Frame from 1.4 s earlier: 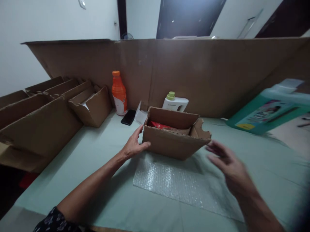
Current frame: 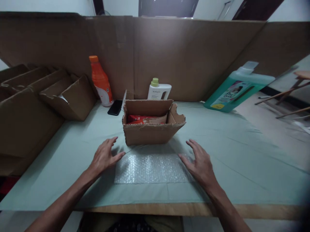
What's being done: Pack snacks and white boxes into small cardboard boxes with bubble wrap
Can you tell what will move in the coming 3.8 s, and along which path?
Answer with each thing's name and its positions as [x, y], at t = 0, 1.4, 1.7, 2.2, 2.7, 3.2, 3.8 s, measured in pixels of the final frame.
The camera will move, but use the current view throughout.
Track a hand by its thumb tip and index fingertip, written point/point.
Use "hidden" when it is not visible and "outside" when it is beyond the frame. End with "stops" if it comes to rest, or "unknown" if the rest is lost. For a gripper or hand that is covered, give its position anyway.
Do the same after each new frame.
bubble wrap strip: [154, 169] [144, 179] [146, 172] [147, 162] [142, 164] [141, 165] [142, 176]
left hand: [122, 151]/[118, 138] [127, 212]/[133, 197] [131, 209]/[139, 190] [135, 179]/[135, 161] [137, 188]/[142, 176] [140, 186]/[141, 170] [136, 189]/[140, 171]
right hand: [179, 152]/[183, 140] [160, 143]/[158, 128] [162, 216]/[154, 190] [165, 182]/[172, 164] [155, 184]/[150, 181] [154, 184]/[147, 179] [151, 186]/[146, 179]

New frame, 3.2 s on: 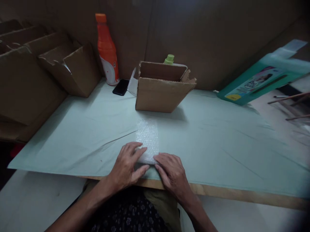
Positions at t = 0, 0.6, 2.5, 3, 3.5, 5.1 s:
small cardboard box of snacks: [161, 89] [161, 89] [160, 119] [152, 116] [153, 116] [44, 100]
bubble wrap strip: [147, 145] [148, 155] hidden [148, 134] [46, 89] [46, 89]
left hand: [145, 164]/[148, 150] [141, 166]/[146, 150] [132, 131]/[143, 134] [131, 134]/[142, 133] [124, 136]/[130, 118] [59, 127]/[35, 121]

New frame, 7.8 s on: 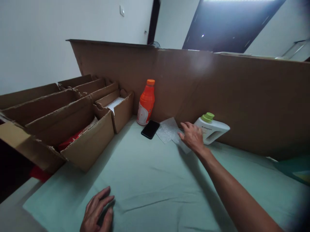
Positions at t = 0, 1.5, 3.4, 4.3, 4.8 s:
bubble wrap strip: [90, 125] [158, 112] hidden [160, 126] hidden
left hand: [110, 206]/[115, 197] [135, 171]/[136, 168] [129, 151]/[132, 150] [130, 152]/[133, 151] [132, 153]/[135, 151]
right hand: [177, 132]/[177, 125] [118, 105]/[119, 103] [77, 94]/[78, 94] [101, 82]/[101, 83] [101, 93]/[102, 93]

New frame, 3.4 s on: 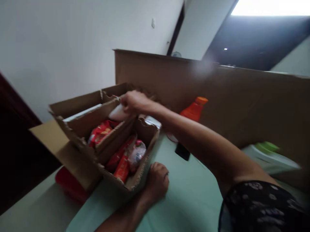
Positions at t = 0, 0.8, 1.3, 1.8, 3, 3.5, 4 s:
right hand: [127, 109]/[125, 108] [152, 98]/[149, 97] [137, 105]/[137, 104] [130, 106]/[128, 106] [119, 89]/[116, 89] [119, 99]/[121, 97] [134, 82]/[132, 81]

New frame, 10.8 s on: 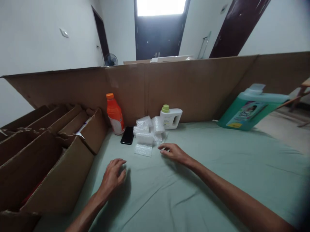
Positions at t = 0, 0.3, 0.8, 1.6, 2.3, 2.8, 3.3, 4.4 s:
small cardboard box of snacks: [51, 177] [51, 177] [51, 177] [51, 177] [67, 180] [87, 214] [176, 180] [190, 167]
left hand: [123, 169]/[126, 162] [147, 156]/[145, 147] [146, 152]/[144, 142] [132, 167]/[128, 152] outside outside [151, 224]/[141, 194] [171, 210]/[157, 186]
right hand: [160, 150]/[156, 149] [148, 148]/[143, 143] [161, 138]/[159, 133] [163, 150]/[162, 143] [147, 178]/[143, 172] outside/[132, 193] [201, 200]/[193, 177] [214, 192]/[210, 186]

